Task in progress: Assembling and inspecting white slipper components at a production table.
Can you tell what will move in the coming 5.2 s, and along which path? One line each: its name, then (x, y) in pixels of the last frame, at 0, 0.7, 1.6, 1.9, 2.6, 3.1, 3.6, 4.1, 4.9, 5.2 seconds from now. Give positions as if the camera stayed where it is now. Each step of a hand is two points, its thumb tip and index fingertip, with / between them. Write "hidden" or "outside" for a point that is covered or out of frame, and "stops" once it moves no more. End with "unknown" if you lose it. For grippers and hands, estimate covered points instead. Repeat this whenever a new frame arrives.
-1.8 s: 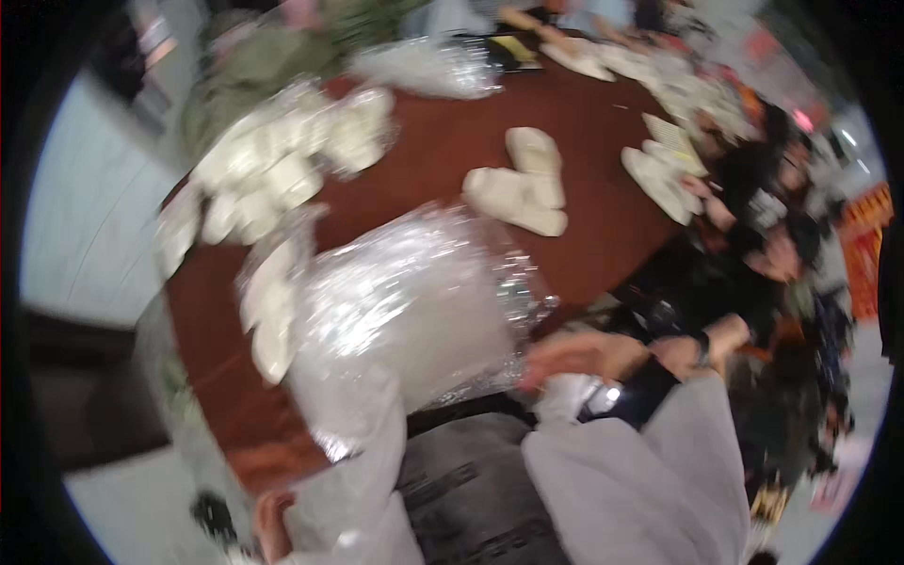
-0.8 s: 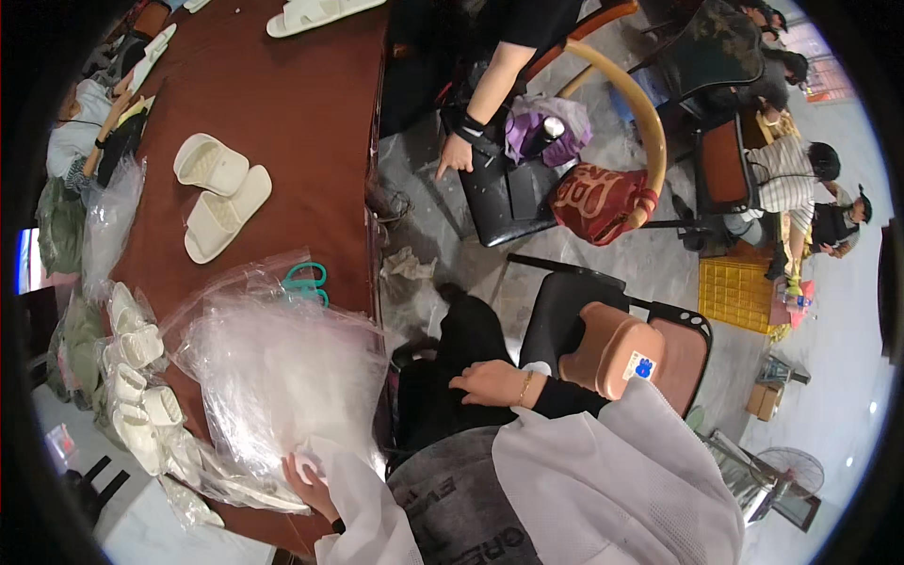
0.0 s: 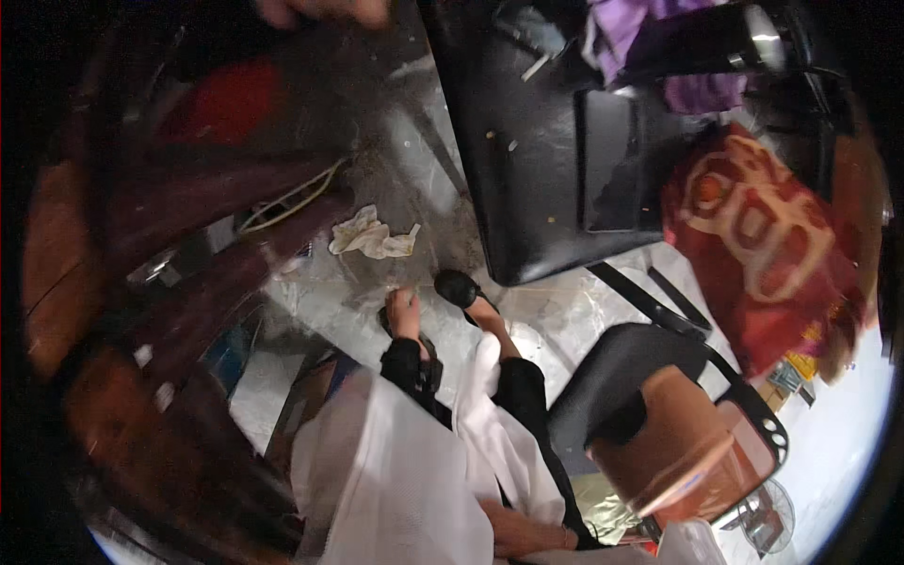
crumpled white tissue: (373, 234) (500, 443) hidden hidden hidden hidden hidden hidden hidden hidden
left hand: (381, 294)/(373, 286) (501, 540)/(486, 509) outside outside outside outside outside outside unknown
right hand: (458, 551)/(442, 527) (573, 542)/(597, 509) outside (570, 561)/(578, 548) outside outside outside unknown

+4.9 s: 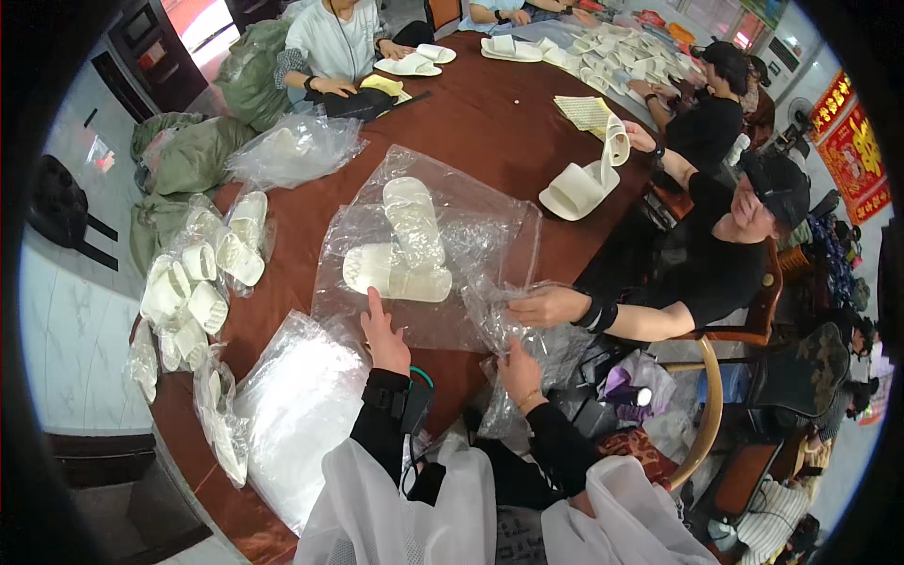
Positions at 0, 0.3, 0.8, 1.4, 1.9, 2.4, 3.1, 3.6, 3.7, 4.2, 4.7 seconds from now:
clear plastic bag: (424, 254) (418, 251) (403, 266) (271, 451) hidden hidden hidden hidden hidden hidden hidden
clear plastic bag: (534, 360) (528, 354) (524, 365) (496, 361) (322, 413) hidden hidden hidden hidden hidden hidden
stack of clear plastic bags: (299, 417) (299, 417) (299, 417) (299, 417) (299, 417) (311, 429) (318, 414) (319, 428) (320, 426) (328, 418) (328, 410)
left hand: (377, 294)/(374, 300) (393, 276)/(395, 277) (390, 326)/(382, 328) (318, 483)/(313, 474) (346, 505)/(352, 496) (300, 487)/(286, 475) (269, 468)/(279, 464) (274, 475)/(249, 457) (276, 478)/(250, 461) (249, 481)/(240, 469) (301, 467)/(278, 443)
right hand: (502, 358)/(511, 344) (498, 359)/(505, 345) (495, 357)/(499, 339) (484, 345)/(488, 344) (312, 441)/(308, 424) (281, 469)/(280, 458) (268, 445)/(280, 417) (282, 469)/(281, 434) (292, 464)/(282, 442) (334, 464)/(306, 455) (336, 486)/(309, 469)

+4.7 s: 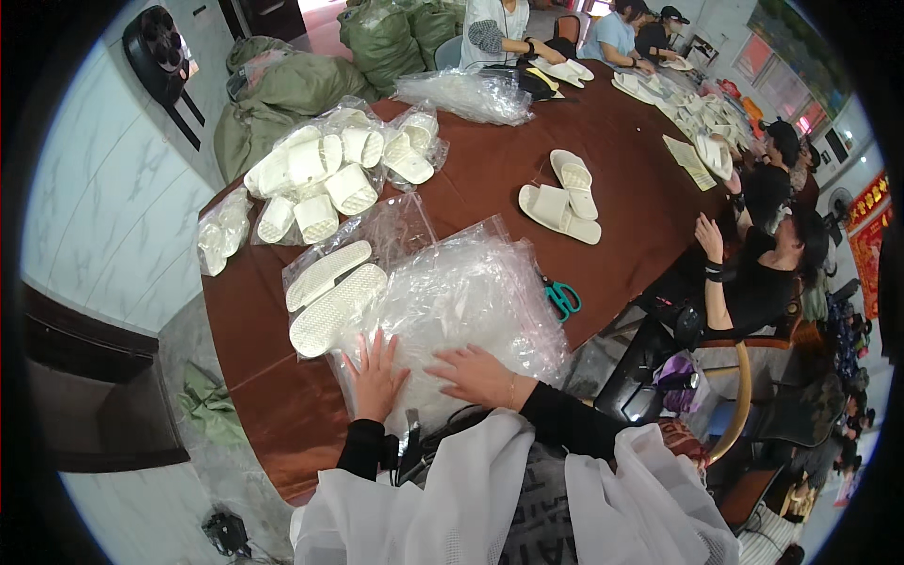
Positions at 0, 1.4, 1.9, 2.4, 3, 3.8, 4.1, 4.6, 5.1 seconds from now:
pair of white slippers: (335, 297) (425, 348) (412, 342) (412, 340) (429, 346) (440, 333) (440, 340) (448, 333) (434, 344)
clear plastic slipper bag: (357, 271) (434, 300) (431, 325) (434, 321) (439, 332) (433, 335) (433, 333) (434, 335) (424, 345)
left hand: (407, 372)/(393, 339) (402, 365)/(392, 336) (400, 371)/(395, 357) (406, 372)/(399, 352) (404, 369)/(392, 345) (394, 360)/(379, 331) (376, 356)/(359, 330) (355, 351)/(341, 323) (389, 369)/(367, 341)
right hand: (454, 393)/(428, 370) (436, 178)/(426, 178) (510, 276)/(509, 272) (505, 312)/(502, 306) (501, 344)/(506, 341) (479, 325)/(474, 306) (476, 338)/(465, 309) (481, 335)/(472, 308) (463, 338)/(456, 307)

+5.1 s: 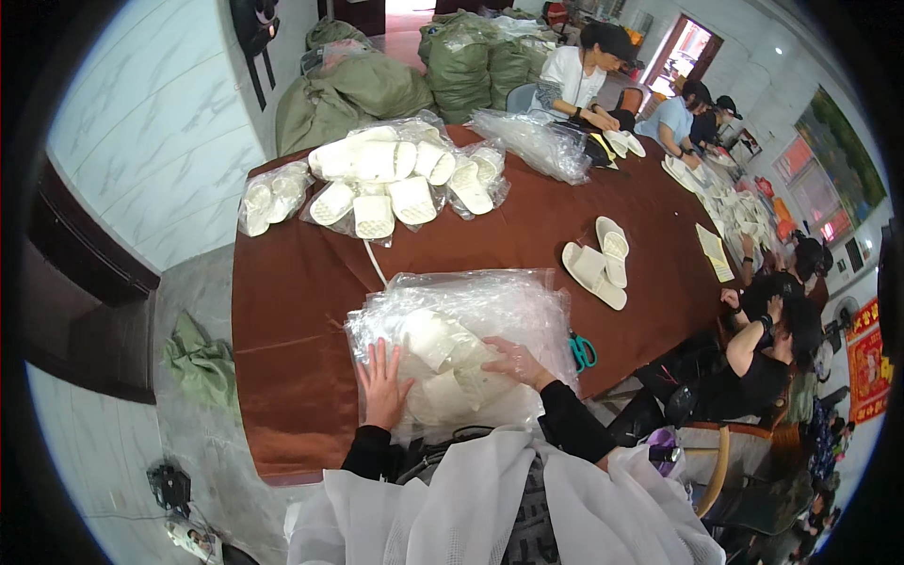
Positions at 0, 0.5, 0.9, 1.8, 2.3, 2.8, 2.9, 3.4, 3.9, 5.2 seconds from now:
pair of white slippers: (452, 367) (602, 287) (497, 362) (697, 251) stops
clear plastic slipper bag: (452, 364) (461, 354) (467, 353) hidden hidden hidden hidden hidden hidden hidden
pair of white slippers: (273, 198) (273, 198) (273, 198) (273, 198) (273, 198) (266, 198) (283, 192) (273, 227) (462, 358) (450, 366)
clear plastic slipper bag: (275, 195) (275, 195) (275, 195) (275, 195) (275, 195) (267, 196) (284, 190) (280, 211) (463, 351) (464, 358)
left hand: (411, 378)/(399, 345) (412, 380)/(394, 349) (411, 378)/(397, 348) (419, 381)/(404, 350) (292, 263)/(286, 256) (282, 235)/(275, 225) (283, 232)/(276, 226) (220, 200)/(221, 197) (394, 355)/(385, 327) (388, 378)/(380, 358)
right hand: (488, 367)/(488, 338) (624, 318)/(641, 297) (517, 361)/(524, 339) (452, 357)/(445, 329) (449, 369)/(442, 342) (446, 369)/(440, 343) (448, 370)/(441, 343) (447, 367)/(442, 338) (455, 375)/(447, 349) (538, 320)/(531, 327)

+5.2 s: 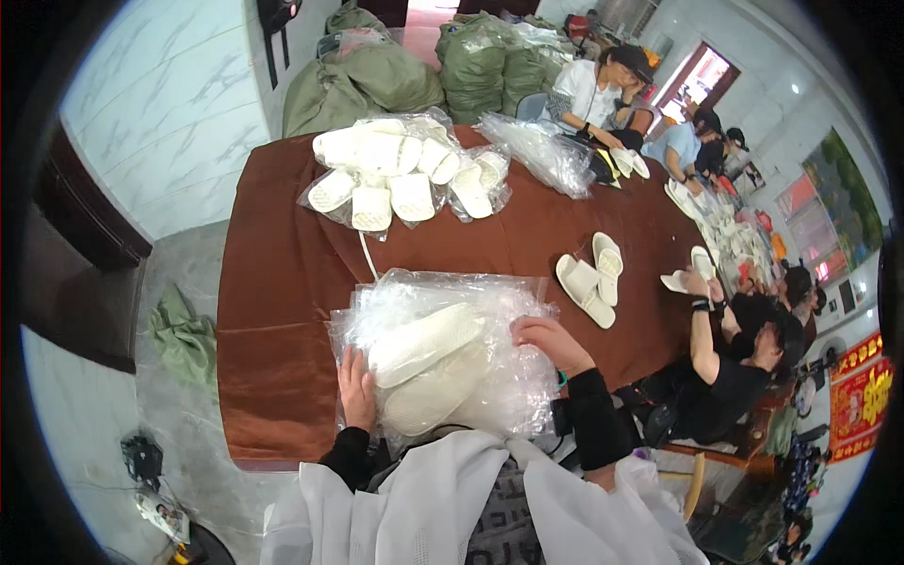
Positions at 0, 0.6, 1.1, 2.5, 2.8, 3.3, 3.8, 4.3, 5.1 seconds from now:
pair of white slippers: (431, 367) (433, 370) (429, 373) (551, 295) (453, 364) (448, 375) (483, 361) (469, 342) (621, 273)
clear plastic slipper bag: (445, 360) (441, 363) (441, 363) (524, 265) (447, 360) (444, 372) (441, 366) (430, 352) (439, 356)
right hand: (523, 329)/(515, 335) (497, 335)/(488, 332) (476, 354)/(479, 355) (594, 303)/(589, 297) (487, 349)/(489, 355) (483, 354)/(485, 349) (520, 340)/(525, 336) (527, 316)/(530, 316) (561, 296)/(568, 276)

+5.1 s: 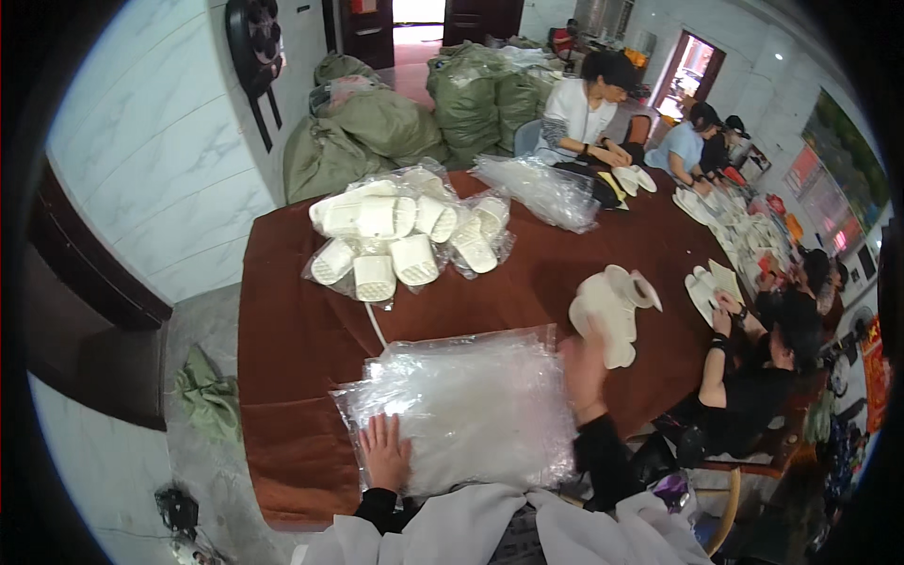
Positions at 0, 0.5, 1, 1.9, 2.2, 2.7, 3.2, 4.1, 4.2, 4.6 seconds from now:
bagged pair of white slippers: (353, 270) (353, 270) (363, 279) (342, 279) (358, 281) (450, 425) (436, 427) (442, 425) (443, 424) (436, 424)
left hand: (405, 443)/(392, 418) (368, 403)/(371, 405) (376, 291)/(384, 289) (342, 298)/(344, 294) (329, 334)/(330, 314) (379, 447)/(364, 417) (385, 438)/(384, 429) (383, 425)/(389, 429) (384, 424)/(391, 428) (374, 424)/(385, 426)
right hand: (574, 350)/(580, 326) (477, 428)/(469, 400) (482, 430)/(474, 404) (468, 423)/(459, 396) (470, 421)/(462, 395) (473, 409)/(470, 384) (482, 419)/(475, 391) (509, 365)/(512, 358) (489, 368)/(496, 357) (542, 372)/(542, 369)

